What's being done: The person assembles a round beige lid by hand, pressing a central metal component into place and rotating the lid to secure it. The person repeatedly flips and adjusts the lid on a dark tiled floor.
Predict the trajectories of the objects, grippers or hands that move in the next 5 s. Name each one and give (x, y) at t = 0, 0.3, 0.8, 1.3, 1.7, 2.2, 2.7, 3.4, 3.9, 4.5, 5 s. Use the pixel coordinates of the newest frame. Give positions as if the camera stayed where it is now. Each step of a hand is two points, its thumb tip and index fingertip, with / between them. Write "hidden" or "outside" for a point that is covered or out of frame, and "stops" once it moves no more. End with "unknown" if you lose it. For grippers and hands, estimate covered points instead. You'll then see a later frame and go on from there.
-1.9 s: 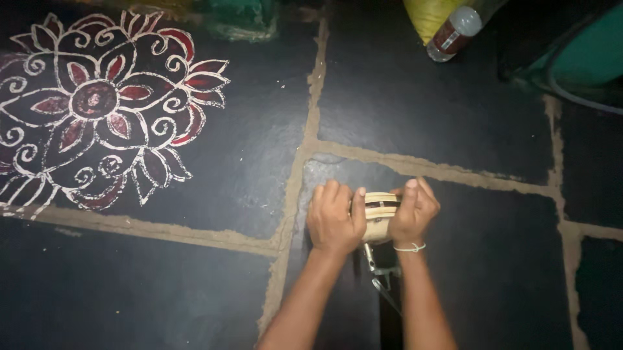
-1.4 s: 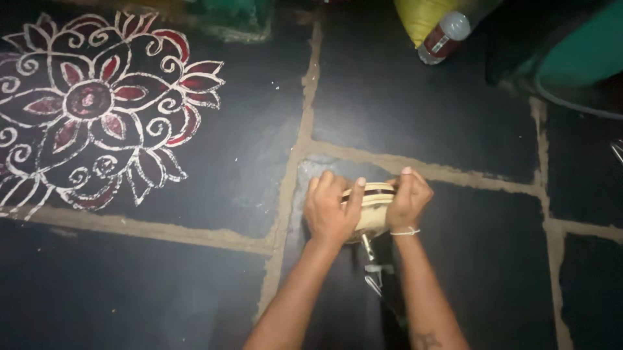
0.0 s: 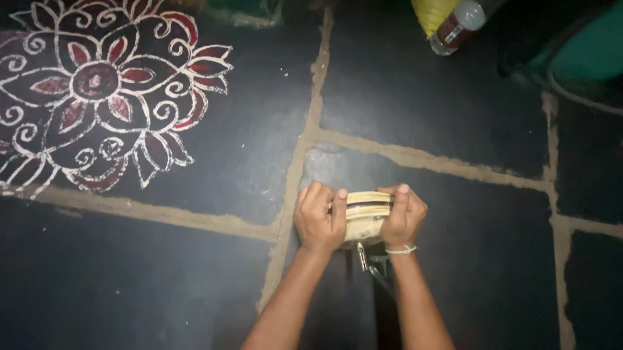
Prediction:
round beige lid-like housing with metal shaft: (363, 217) (369, 216) (371, 224) (373, 224) (371, 215) (367, 213) (355, 231) (349, 250) (335, 240) (332, 246) (353, 248)
left hand: (343, 192)/(335, 204) (352, 185)/(343, 197) (371, 237)/(343, 206) (369, 208)/(355, 204) (362, 186)/(350, 193) (361, 227)/(339, 194) (355, 227)/(330, 210) (333, 239)/(318, 240) (307, 211)/(310, 210) (298, 231)/(305, 216) (335, 241)/(332, 228)
right hand: (405, 186)/(382, 191) (410, 183)/(386, 192) (429, 195)/(402, 197) (411, 192)/(388, 196) (409, 178)/(385, 187) (424, 174)/(396, 185) (408, 199)/(381, 198) (400, 215)/(378, 218) (373, 212)/(366, 206) (372, 228)/(363, 216) (396, 226)/(381, 213)

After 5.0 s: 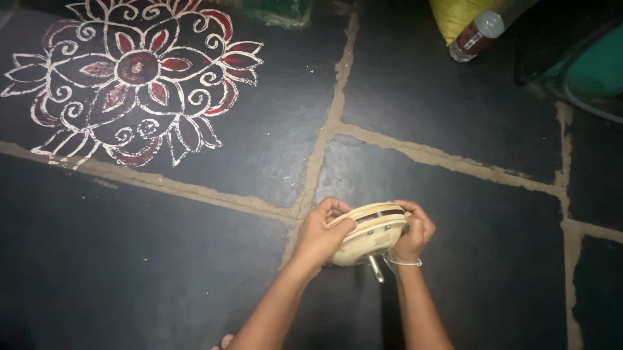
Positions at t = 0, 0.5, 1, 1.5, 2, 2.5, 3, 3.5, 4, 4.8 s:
round beige lid-like housing with metal shaft: (367, 233) (340, 212) (356, 219) (360, 219) (354, 223) (354, 224) (352, 222) (353, 225) (356, 230) (359, 228)
left hand: (352, 223)/(349, 211) (307, 186)/(326, 188) (308, 200)/(329, 196) (313, 201)/(333, 197) (310, 203)/(327, 199) (316, 201)/(331, 198) (315, 203)/(331, 202) (324, 215)/(329, 200) (320, 206)/(332, 193) (320, 200)/(339, 191)
right hand: (409, 217)/(395, 205) (374, 197)/(369, 187) (417, 199)/(374, 189) (414, 192)/(376, 186) (403, 204)/(378, 193) (414, 205)/(388, 204) (356, 235)/(371, 202) (372, 218)/(376, 202) (380, 209)/(379, 197) (381, 206)/(377, 193)

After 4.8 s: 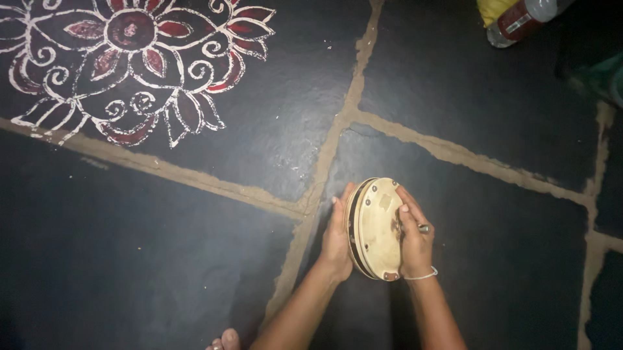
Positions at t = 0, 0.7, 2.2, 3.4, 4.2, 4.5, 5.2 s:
round beige lid-like housing with metal shaft: (375, 228) (377, 228) (372, 224) (386, 225) (390, 226) (382, 227) (367, 226)
left hand: (335, 197)/(355, 185) (341, 199)/(353, 182) (323, 193)/(359, 183) (352, 195)/(373, 181) (367, 189)/(378, 176) (361, 216)/(361, 190) (331, 243)/(325, 211)
right hand: (402, 206)/(397, 190) (406, 201)/(396, 190) (404, 206)/(398, 191) (410, 210)/(410, 186) (421, 211)/(419, 193) (413, 213)/(413, 194) (374, 215)/(392, 196)

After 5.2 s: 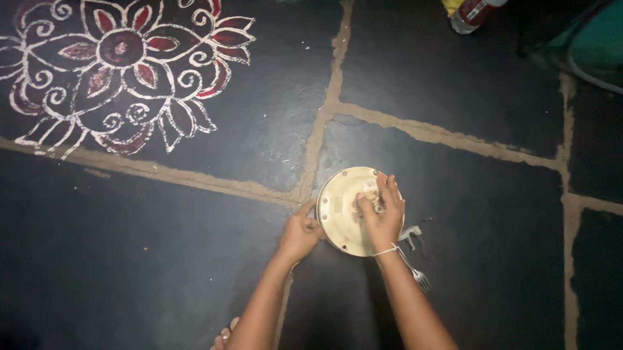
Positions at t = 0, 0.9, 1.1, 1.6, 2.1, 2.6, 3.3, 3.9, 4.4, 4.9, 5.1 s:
round beige lid-like housing with metal shaft: (356, 211) (362, 212) (369, 209) (371, 206) (355, 198) (343, 193) (357, 197) (356, 197) (337, 195) (340, 199) (341, 199)
left hand: (324, 230)/(316, 201) (341, 232)/(332, 209) (352, 225)/(346, 199) (369, 191)/(361, 167) (349, 164)/(353, 152) (331, 151)/(344, 147) (351, 160)/(359, 149) (349, 162)/(358, 149) (318, 156)/(334, 148) (308, 159)/(335, 154) (311, 157)/(335, 154)
right hand: (361, 199)/(376, 180) (389, 181)/(383, 176) (411, 175)/(385, 175) (409, 191)/(377, 184) (401, 190)/(375, 175) (392, 185)/(371, 171) (399, 190)/(375, 175) (389, 188)/(373, 176) (393, 180)/(398, 163) (356, 183)/(359, 161) (360, 181)/(362, 161)

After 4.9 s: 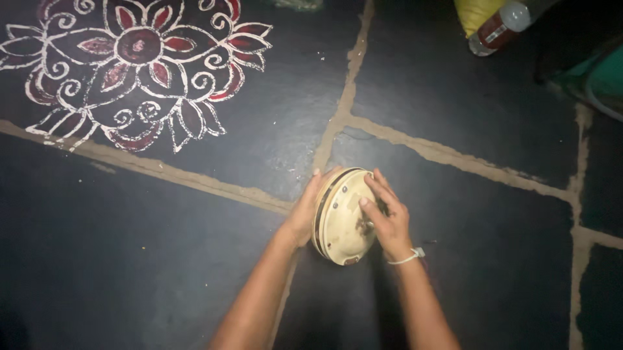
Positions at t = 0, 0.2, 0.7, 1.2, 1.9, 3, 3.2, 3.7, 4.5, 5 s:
round beige lid-like housing with metal shaft: (346, 216) (347, 215) (350, 214) (347, 214) (367, 230) (371, 226) (373, 218) (373, 228) (363, 248) (352, 226)
left hand: (316, 173)/(343, 169) (319, 171)/(343, 169) (321, 169)/(348, 168) (308, 170)/(325, 170) (363, 204)/(370, 183) (340, 201)/(332, 213) (336, 231)/(335, 228) (333, 235)/(339, 235) (319, 230)/(317, 247) (320, 215)/(310, 227)
right hand: (363, 201)/(367, 178) (367, 198)/(370, 178) (375, 199)/(380, 182) (360, 206)/(373, 180) (375, 227)/(380, 208) (403, 209)/(411, 222) (415, 193)/(421, 208) (409, 189)/(419, 202) (395, 211)/(398, 221) (395, 198)/(391, 211)

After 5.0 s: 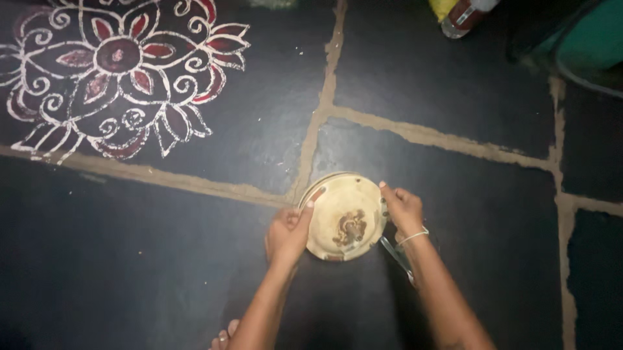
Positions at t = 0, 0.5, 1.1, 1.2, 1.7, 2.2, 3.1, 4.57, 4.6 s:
round beige lid-like housing with metal shaft: (343, 216) (338, 214) (345, 216) (345, 216) (342, 222) (346, 215) (342, 223) (327, 220) (328, 219)
left hand: (310, 208)/(302, 221) (299, 205)/(299, 206) (299, 205)/(295, 231) (299, 209)/(297, 233) (295, 216)/(311, 212) (299, 206)/(304, 181) (297, 201)/(303, 193) (306, 195)/(292, 198) (306, 193)/(292, 198)
right hand: (382, 185)/(380, 198) (382, 186)/(380, 197) (389, 188)/(385, 197) (388, 194)/(386, 199) (390, 200)/(393, 206) (396, 205)/(376, 184) (375, 199)/(373, 191) (349, 184)/(362, 197) (349, 183)/(362, 197)

